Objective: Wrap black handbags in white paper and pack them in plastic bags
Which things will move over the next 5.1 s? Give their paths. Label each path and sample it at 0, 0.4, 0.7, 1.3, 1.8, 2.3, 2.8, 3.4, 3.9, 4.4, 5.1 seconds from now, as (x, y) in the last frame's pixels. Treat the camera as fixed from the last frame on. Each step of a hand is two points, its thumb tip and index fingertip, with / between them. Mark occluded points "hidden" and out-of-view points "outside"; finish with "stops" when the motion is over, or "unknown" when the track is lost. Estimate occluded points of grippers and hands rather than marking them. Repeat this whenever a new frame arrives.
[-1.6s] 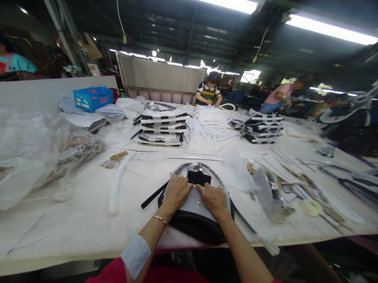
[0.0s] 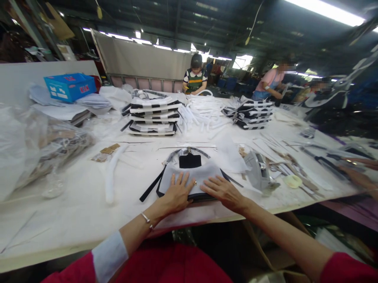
left hand: (192, 201)/(195, 180) (198, 204)/(198, 181) (199, 207)/(197, 181) (193, 180)/(189, 173) (190, 171)/(184, 169) (189, 168)/(182, 171) (192, 194)/(188, 183) (192, 183)/(187, 169) (192, 177)/(180, 172) (185, 183)/(177, 168) (192, 198)/(199, 189)
right hand: (215, 192)/(200, 191) (201, 184)/(206, 187) (183, 164)/(187, 164) (196, 166)/(197, 169) (196, 166)/(198, 169) (193, 164)/(198, 171) (193, 165)/(198, 154) (192, 168)/(196, 155) (196, 165)/(200, 153) (198, 168)/(196, 166) (194, 174)/(192, 167)

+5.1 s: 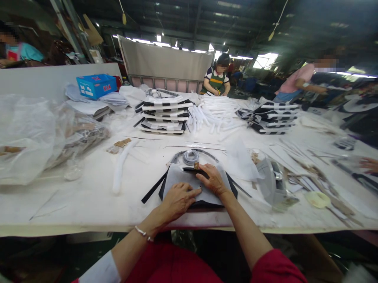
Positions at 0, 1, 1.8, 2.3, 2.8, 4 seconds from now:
left hand: (193, 200)/(201, 191) (193, 199)/(195, 194) (195, 200)/(202, 196) (197, 202)/(200, 199) (194, 200)/(201, 196) (193, 190)/(196, 185)
right hand: (198, 175)/(196, 167) (203, 197)/(196, 190) (201, 189)/(198, 190) (199, 189)/(198, 192) (201, 190)/(199, 190) (202, 185)/(199, 184)

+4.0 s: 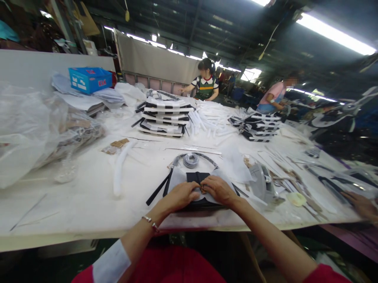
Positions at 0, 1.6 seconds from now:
left hand: (197, 192)/(199, 188) (181, 189)/(193, 182)

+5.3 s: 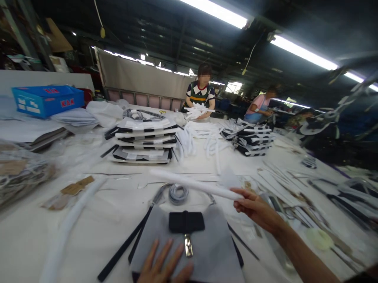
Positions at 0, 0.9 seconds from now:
left hand: (184, 278)/(192, 267) (175, 282)/(196, 262)
right hand: (239, 200)/(232, 191) (236, 271)/(237, 260)

